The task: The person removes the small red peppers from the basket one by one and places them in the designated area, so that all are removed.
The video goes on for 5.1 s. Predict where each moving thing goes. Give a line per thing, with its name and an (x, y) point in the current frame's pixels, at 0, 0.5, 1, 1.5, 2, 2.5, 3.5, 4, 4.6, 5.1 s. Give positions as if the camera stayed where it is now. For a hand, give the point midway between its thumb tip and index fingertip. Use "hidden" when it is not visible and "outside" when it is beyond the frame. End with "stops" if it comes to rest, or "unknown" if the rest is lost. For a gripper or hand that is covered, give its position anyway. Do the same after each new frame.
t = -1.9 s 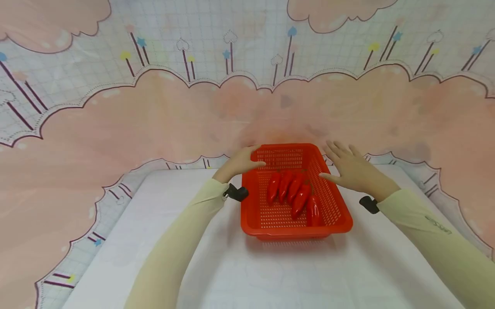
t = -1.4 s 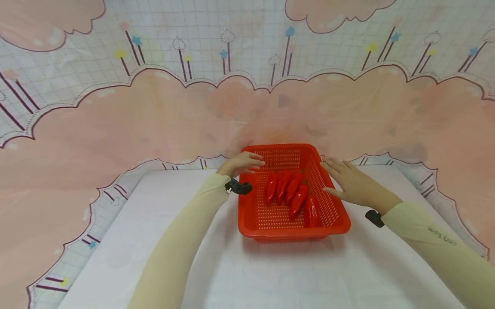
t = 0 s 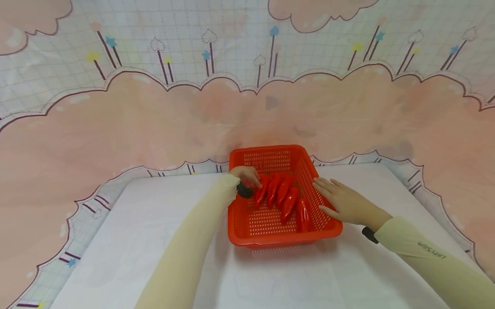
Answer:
small red pepper: (261, 191) (261, 191) (260, 191) (260, 190) (262, 187) (265, 185) (265, 183) (264, 183) (265, 177) (267, 170)
left hand: (256, 185) (254, 186) (254, 186) (257, 184) (259, 181) (260, 179) (260, 178) (260, 177) (259, 172) (260, 164)

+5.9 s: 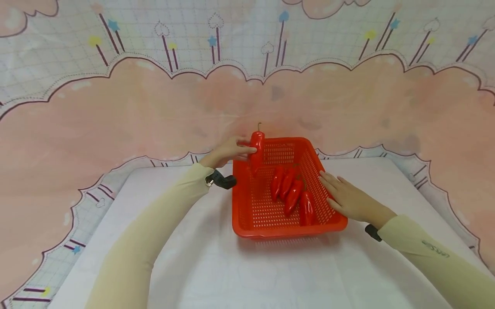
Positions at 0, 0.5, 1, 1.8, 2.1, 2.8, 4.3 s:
small red pepper: (256, 151) (240, 154) (222, 163) (208, 174) (209, 180) (215, 188) (217, 188)
left hand: (249, 146) (232, 148) (216, 156) (201, 169) (203, 174) (209, 184) (210, 185)

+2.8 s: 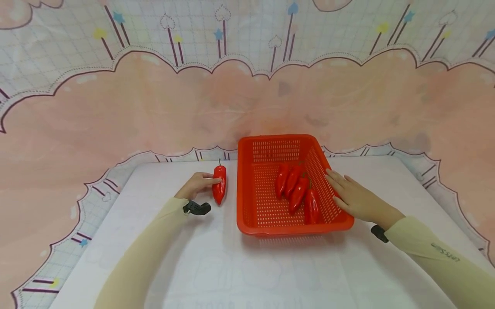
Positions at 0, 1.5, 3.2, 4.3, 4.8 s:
left hand: (213, 180) (214, 182) (201, 178) (203, 164) (210, 160)

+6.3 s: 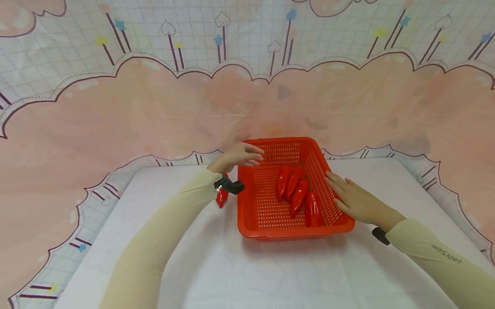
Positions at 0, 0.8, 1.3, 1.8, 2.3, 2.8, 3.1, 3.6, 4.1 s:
left hand: (257, 155) (267, 163) (270, 167) (270, 166) (277, 163) (278, 165) (279, 168) (277, 168) (275, 172)

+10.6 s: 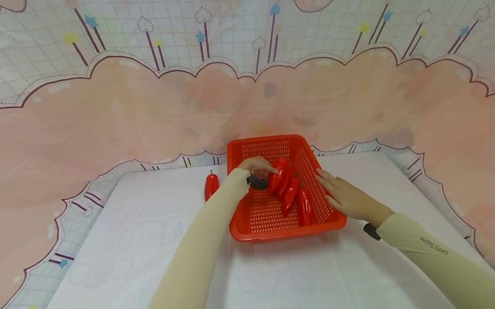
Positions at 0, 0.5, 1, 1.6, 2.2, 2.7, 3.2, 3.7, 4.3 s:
small red pepper: (277, 175) (280, 163) (280, 159) (281, 154) (279, 147) (274, 145) (262, 145) (251, 148) (234, 154)
left hand: (271, 172) (271, 160) (272, 156) (272, 150) (272, 146) (266, 145) (255, 146) (243, 148) (227, 153)

